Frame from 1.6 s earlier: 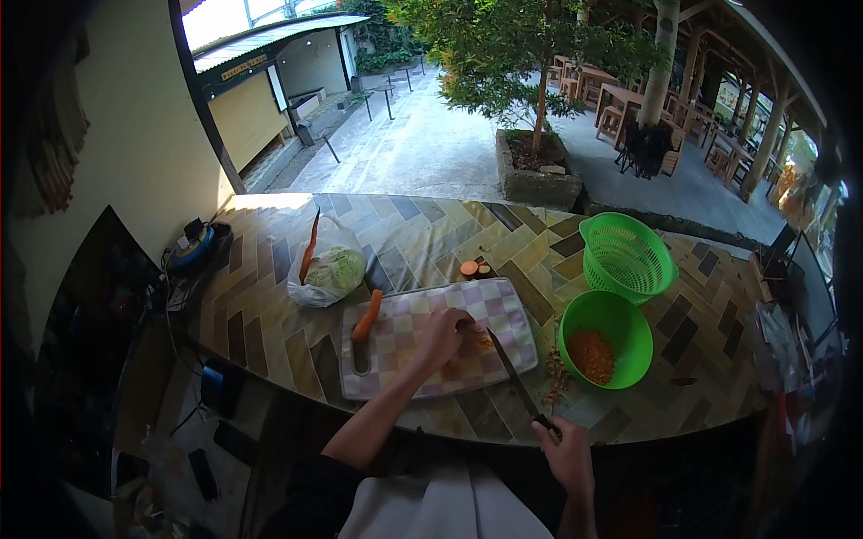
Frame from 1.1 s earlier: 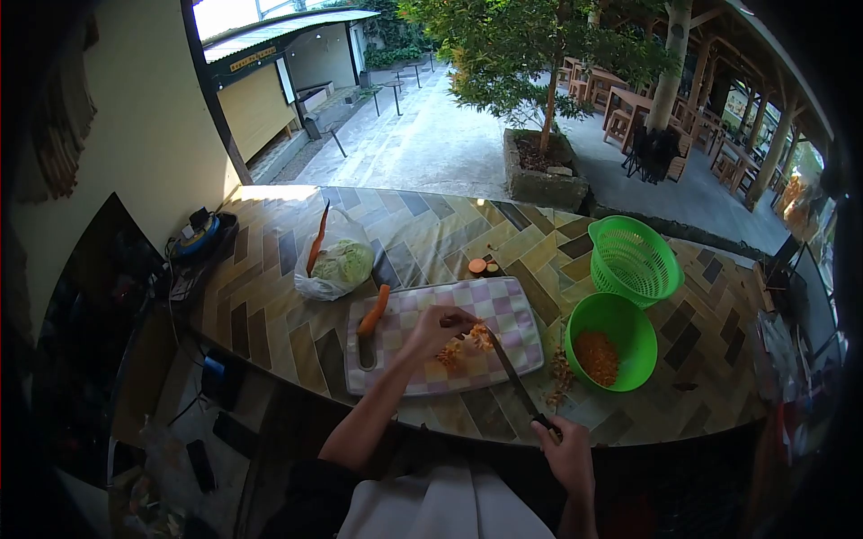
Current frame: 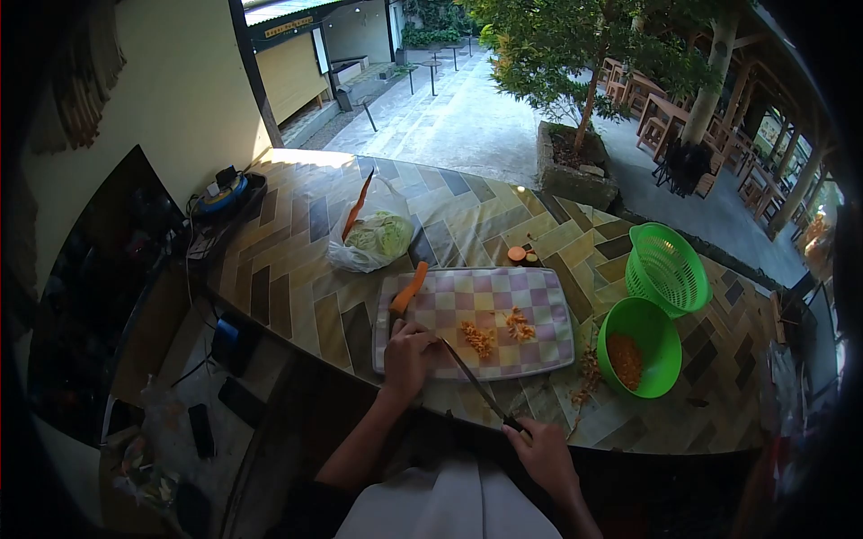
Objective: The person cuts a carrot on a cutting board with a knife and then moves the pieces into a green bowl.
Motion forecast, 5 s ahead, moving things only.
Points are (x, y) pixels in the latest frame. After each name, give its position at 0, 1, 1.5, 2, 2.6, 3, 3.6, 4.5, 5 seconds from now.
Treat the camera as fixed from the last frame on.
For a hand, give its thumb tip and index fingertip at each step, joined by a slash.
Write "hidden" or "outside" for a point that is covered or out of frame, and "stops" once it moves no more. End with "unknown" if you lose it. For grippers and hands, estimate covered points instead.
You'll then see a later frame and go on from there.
black-handled kitchen knife: (483, 392) (499, 374) (554, 385) (571, 390) (555, 387) (531, 384) (486, 384) stops
bunch of thin carrot strips: (516, 322) (516, 322) (516, 322) (513, 323) (509, 316) (460, 326) (438, 342) stops
left hand: (433, 347)/(435, 340) (444, 347)/(449, 339) (493, 326)/(507, 307) (498, 318)/(519, 316) (509, 326)/(514, 318) (460, 331)/(461, 322) (433, 347)/(438, 331) (427, 334)/(433, 326) (436, 333)/(442, 326)
right hand: (505, 430)/(515, 426) (520, 420)/(531, 421) (566, 428)/(576, 427) (582, 433)/(589, 435) (568, 438)/(576, 436) (551, 433)/(560, 428) (509, 427)/(520, 423) stops

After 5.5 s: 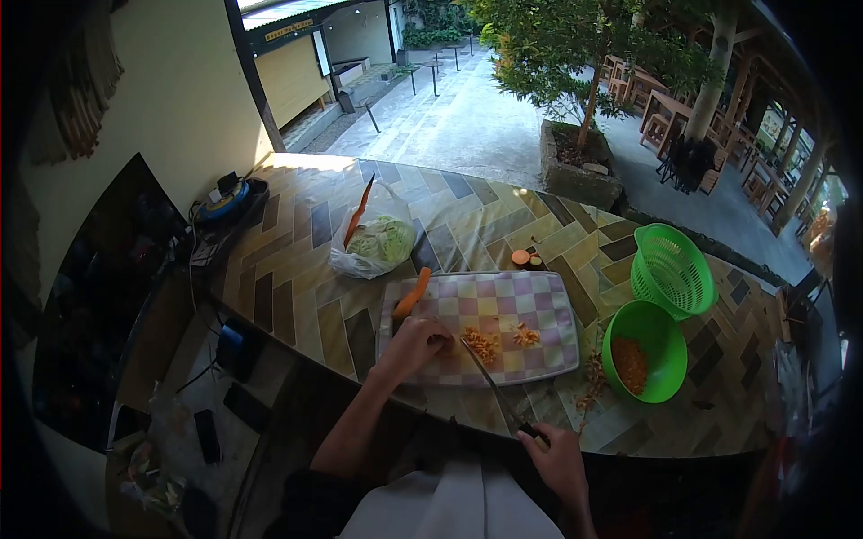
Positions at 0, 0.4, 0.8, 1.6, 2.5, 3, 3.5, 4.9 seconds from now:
left hand: (441, 343)/(448, 336) (440, 345)/(444, 340) (433, 354)/(440, 345) (432, 355)/(439, 346) (440, 359)/(442, 348) (447, 350)/(443, 343) (436, 352)/(440, 344) (440, 357)/(433, 347)

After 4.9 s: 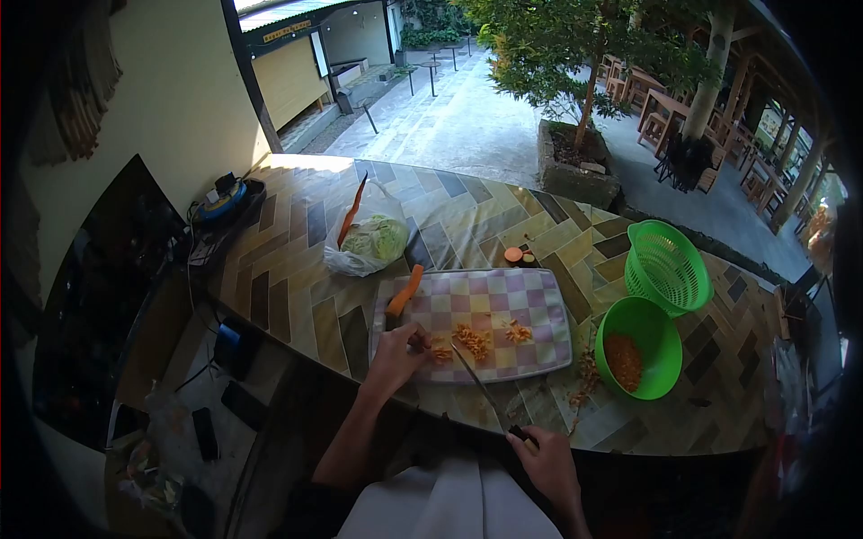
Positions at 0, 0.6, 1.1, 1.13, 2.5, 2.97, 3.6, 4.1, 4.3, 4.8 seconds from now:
left hand: (431, 353)/(424, 343) (441, 354)/(430, 348) (442, 360)/(440, 351) (442, 359)/(441, 351) (442, 358)/(438, 345) (431, 363)/(430, 353) (441, 360)/(433, 352) (434, 351)/(437, 336) (438, 355)/(442, 343) (438, 356)/(440, 345)

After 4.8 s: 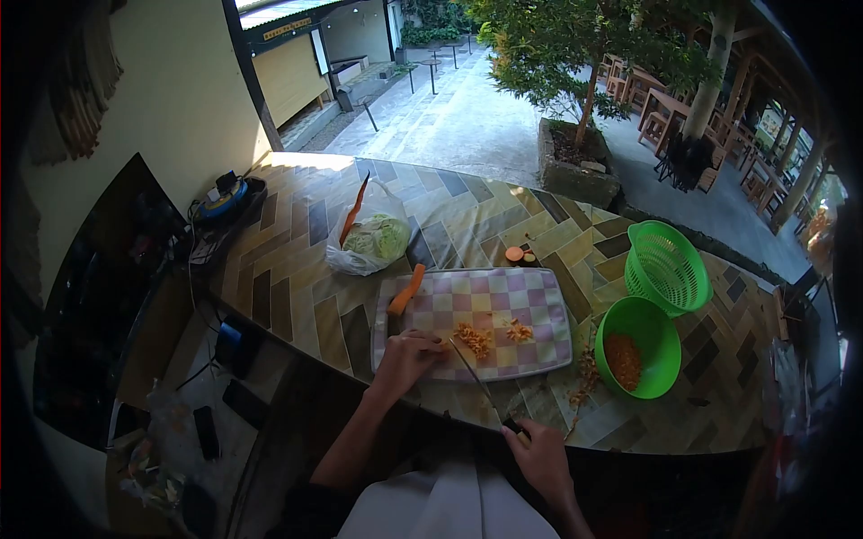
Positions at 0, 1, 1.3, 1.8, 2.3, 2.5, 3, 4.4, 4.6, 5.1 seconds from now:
black-handled kitchen knife: (484, 389) (471, 378) (465, 380) (471, 381) (466, 366) (467, 372) (456, 361) (459, 363) (474, 360) (488, 377)
bunch of thin carrot strips: (444, 348) (438, 348) (436, 350) (440, 353) (440, 350) (438, 350) (437, 349) (434, 350) (448, 341) (459, 339)
left hand: (440, 355)/(442, 344) (435, 355)/(439, 347) (434, 353)/(438, 345) (436, 355)/(438, 346) (434, 354)/(435, 344) (436, 351)/(433, 344) (433, 352)/(423, 349) (431, 349)/(430, 346) (440, 339)/(444, 333) (456, 330)/(447, 317)
right hand: (505, 430)/(516, 433) (491, 425)/(503, 431) (483, 425)/(497, 430) (494, 424)/(508, 427) (486, 401)/(503, 404) (490, 410)/(506, 413) (476, 400)/(492, 404) (470, 401)/(487, 409) (484, 403)/(499, 413) (497, 414)/(514, 416)

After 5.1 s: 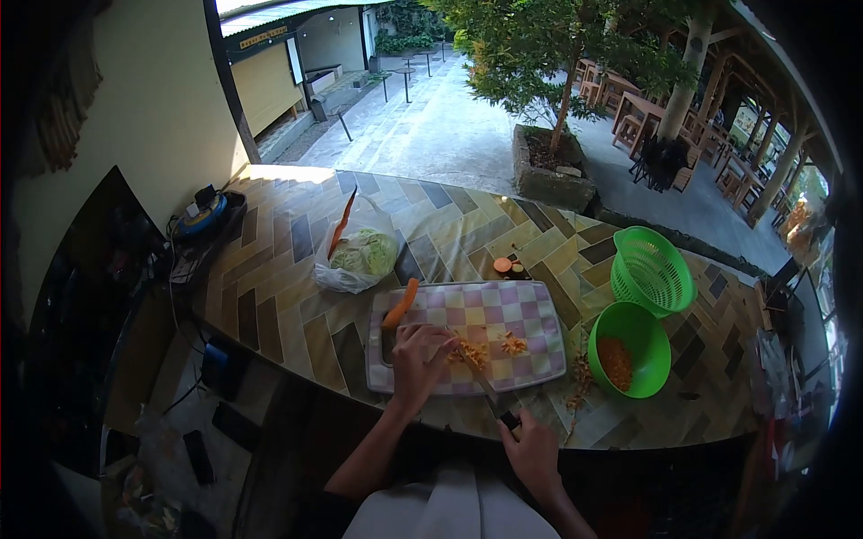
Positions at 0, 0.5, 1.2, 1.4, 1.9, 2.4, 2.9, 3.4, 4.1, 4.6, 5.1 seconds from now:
black-handled kitchen knife: (487, 389) (494, 391) (503, 402) (498, 396) (535, 385) (559, 392) (560, 397) (530, 395) (476, 402) stops
small bunch of thin carrot strips: (514, 345) (514, 345) (514, 345) (514, 345) (514, 345) (516, 345) (520, 336) (464, 334) (430, 366) stops
left hand: (453, 345)/(444, 333) (474, 354)/(464, 320) (492, 370)/(495, 335) (470, 350)/(469, 333) (500, 348)/(509, 333) (510, 349)/(521, 345) (520, 338)/(525, 336) (467, 340)/(468, 332) (422, 372)/(432, 359) (424, 368)/(428, 356) (417, 363)/(427, 356)
right hand: (500, 424)/(515, 425) (513, 433)/(530, 428) (516, 439)/(534, 432) (518, 441)/(536, 434) (542, 433)/(543, 441) (560, 439)/(559, 449) (560, 443)/(560, 454) (539, 441)/(541, 452) (497, 448)/(503, 451) stops

